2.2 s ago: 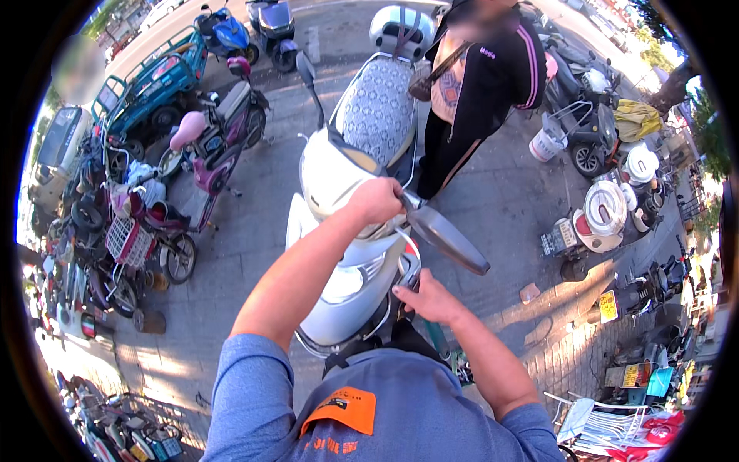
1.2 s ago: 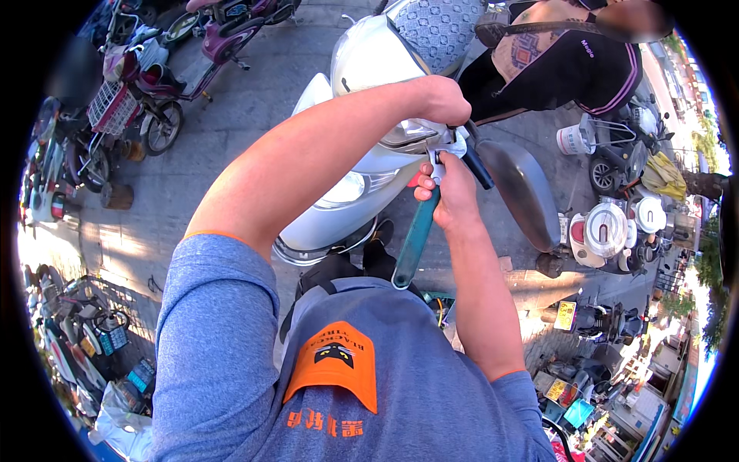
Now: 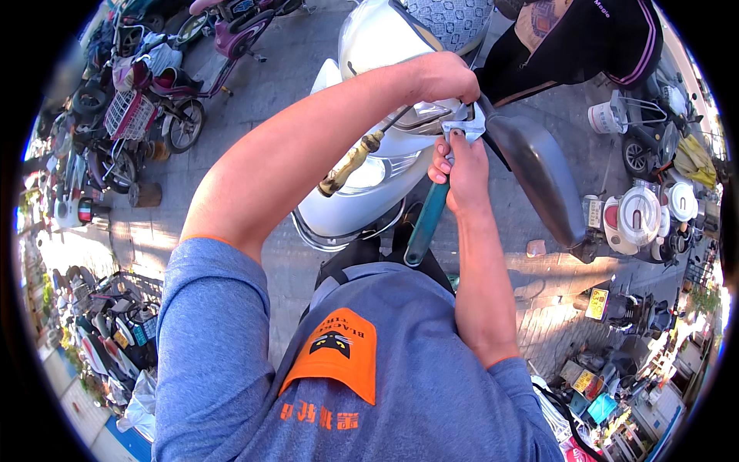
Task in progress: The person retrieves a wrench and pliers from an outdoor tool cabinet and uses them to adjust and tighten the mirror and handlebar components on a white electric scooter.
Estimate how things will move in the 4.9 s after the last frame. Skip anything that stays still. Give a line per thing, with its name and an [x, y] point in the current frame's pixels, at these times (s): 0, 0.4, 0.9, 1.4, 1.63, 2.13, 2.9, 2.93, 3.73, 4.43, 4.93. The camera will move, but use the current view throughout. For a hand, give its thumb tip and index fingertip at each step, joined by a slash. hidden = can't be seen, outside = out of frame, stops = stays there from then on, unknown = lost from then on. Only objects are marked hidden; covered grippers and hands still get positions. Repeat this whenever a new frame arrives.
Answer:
adjustable wrench with green handle: [439, 191] [444, 200] [504, 212] [502, 204] [484, 200] [463, 180] [509, 189] [507, 187] [488, 263] [463, 346] [454, 360]
screwdriver with yellowish handle: [363, 150] [353, 145] hidden hidden hidden hidden hidden hidden [395, 162] [376, 166] [397, 179]
scooter rear-view mirror: [536, 179] [565, 189] [523, 188] [500, 187] [506, 184] [530, 187] [532, 182] [532, 183] [524, 176] [529, 152] [562, 231]
left hand: [468, 100]/[464, 96] [455, 103]/[460, 96] [455, 107]/[451, 91] [443, 103]/[444, 90] [439, 102]/[444, 90] [445, 99]/[447, 89] [458, 103]/[453, 92] [458, 102]/[453, 92] [454, 91]/[444, 82] [464, 81]/[442, 65] [500, 121]/[480, 98]
right hand: [455, 129]/[449, 138] [455, 137]/[451, 142] [474, 161]/[463, 152] [461, 144]/[456, 146] [453, 136]/[449, 142] [447, 127]/[442, 136] [464, 131]/[463, 147] [463, 131]/[461, 145] [473, 270]/[478, 267] [437, 345]/[435, 341] [427, 354]/[429, 348]

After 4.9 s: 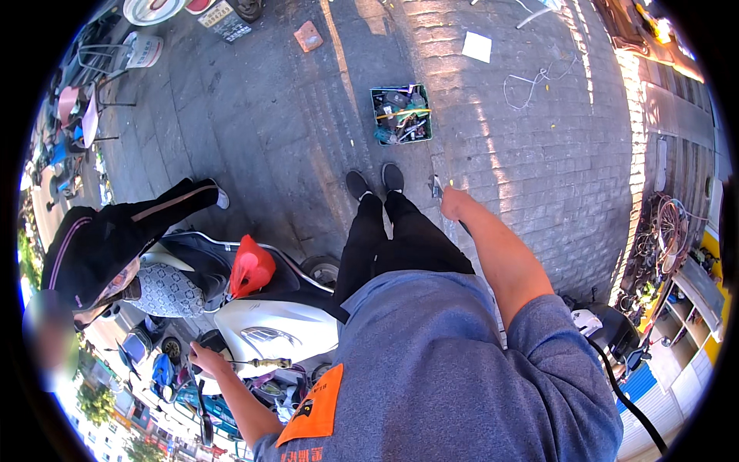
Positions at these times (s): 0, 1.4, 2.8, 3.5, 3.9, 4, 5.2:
adjustable wrench with green handle: [446, 199] [450, 192] [419, 137] stops
screwdriver with yellowish handle: [261, 363] [340, 284] [332, 213] stops
scooter rear-view mirror: [207, 427] [211, 410] hidden hidden hidden hidden hidden
teal cordless drill: [388, 119] [388, 119] [388, 119] [388, 119] [388, 119] [388, 119] [397, 141]
left hand: [190, 342]/[192, 346] [380, 247]/[375, 249] [380, 220]/[375, 221] stops
right hand: [453, 212]/[450, 201] [455, 215]/[451, 203] [409, 116]/[409, 121] [414, 129]/[420, 132] [391, 136]/[395, 125] [383, 135]/[387, 125] [392, 148]/[399, 142]

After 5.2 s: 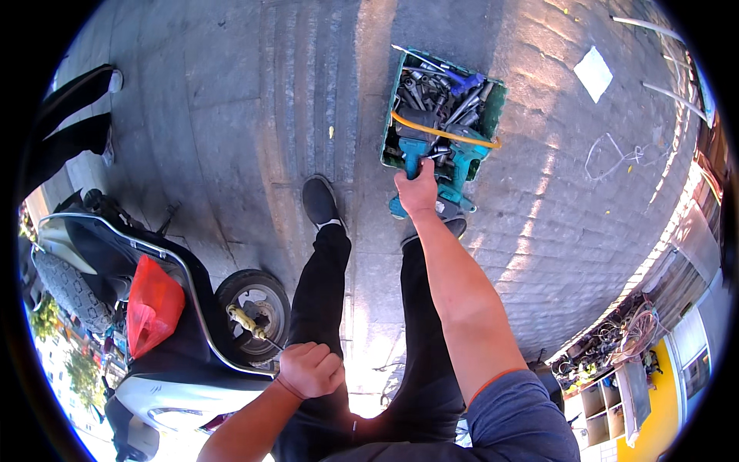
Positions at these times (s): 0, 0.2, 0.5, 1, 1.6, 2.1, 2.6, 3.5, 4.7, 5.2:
screwdriver with yellowish handle: [254, 328] [255, 328] [255, 327] [259, 328] [262, 328] [269, 330] [275, 330] [281, 329] [259, 329] [296, 447]
teal cordless impact wrench: [461, 170] [461, 170] [461, 170] [461, 170] [461, 170] [471, 170] [463, 188] [441, 228] [462, 135] [462, 135]
teal cordless drill: [412, 162] [410, 166] [402, 175] [397, 176] [410, 122] [406, 115] stops
left hand: [335, 362]/[326, 371] [336, 362]/[326, 369] [335, 363]/[327, 370] [339, 363]/[332, 368] [340, 362]/[334, 366] [345, 361]/[339, 366] [349, 362]/[343, 368] [349, 360]/[343, 366] [364, 344]/[355, 336] outside
right hand: [399, 172]/[415, 163] [401, 181]/[417, 166] [397, 187]/[412, 171] [391, 189]/[406, 171] [397, 131]/[422, 126] [449, 174]/[465, 171] [442, 192]/[457, 193] [424, 227]/[425, 228] [479, 407]/[478, 399] [523, 449]/[519, 437]

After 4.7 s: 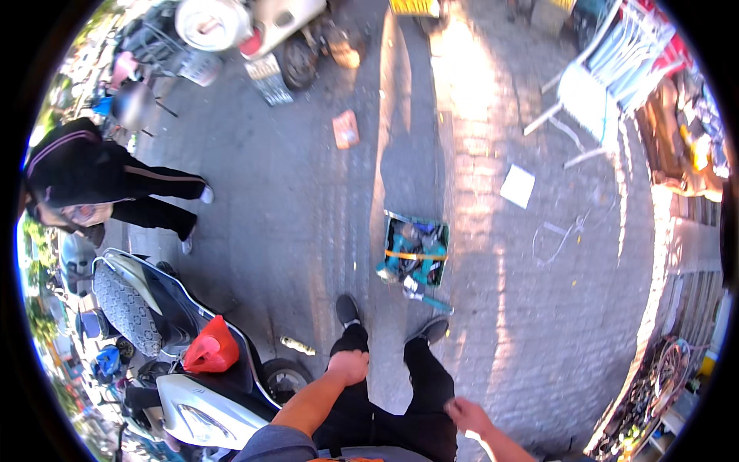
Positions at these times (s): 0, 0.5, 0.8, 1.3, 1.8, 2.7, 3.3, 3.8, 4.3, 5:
screwdriver with yellowish handle: [305, 349] [305, 443] outside hidden hidden hidden hidden hidden outside hidden
left hand: [367, 367]/[362, 363] outside outside outside outside [570, 421]/[574, 411] [561, 422]/[560, 411] [577, 419]/[576, 410] [645, 455]/[642, 457] [663, 392]/[660, 395]
right hand: [448, 407]/[450, 407] [502, 447]/[496, 438] [501, 452]/[495, 443] [457, 453]/[455, 442] [529, 386]/[521, 373] outside outside outside outside/[620, 461] unknown

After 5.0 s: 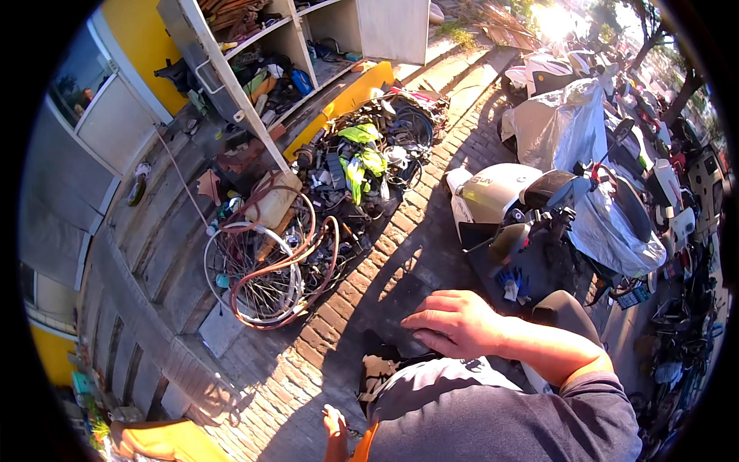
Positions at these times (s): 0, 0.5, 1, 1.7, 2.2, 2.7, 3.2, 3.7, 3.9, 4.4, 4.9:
screwdriver with yellowish handle: hidden hidden hidden hidden [279, 0] outside hidden hidden hidden hidden hidden
left hand: [320, 400]/[332, 406] [318, 228]/[317, 240] [349, 124]/[348, 141] [304, 18]/[303, 26] outside outside stops
right hand: [424, 339]/[414, 326] [469, 221]/[470, 200] [489, 208]/[492, 197] [444, 110]/[452, 113] [395, 54]/[392, 54] [348, 10]/[345, 8] outside outside outside outside outside

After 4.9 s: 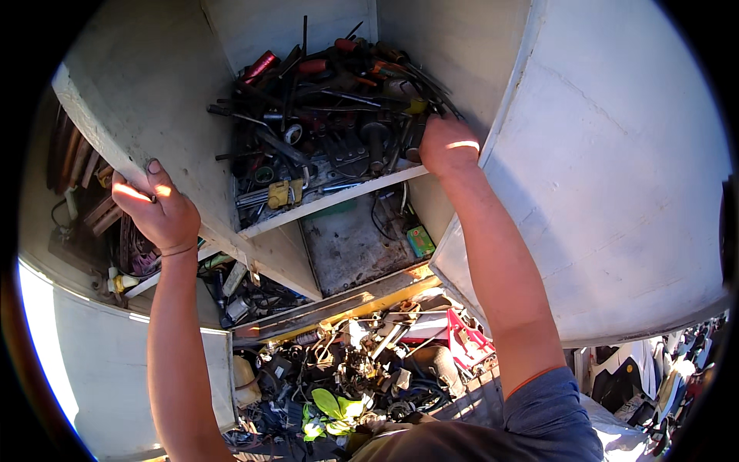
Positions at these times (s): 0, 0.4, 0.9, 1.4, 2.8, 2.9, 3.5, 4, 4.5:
right hand: [433, 138]/[437, 125] [446, 117]/[448, 111] [443, 113]/[451, 105] [446, 115]/[449, 109] [387, 111]/[386, 96] [366, 111]/[366, 93] [372, 85]/[384, 57] [413, 80]/[432, 64] [394, 82]/[401, 62]

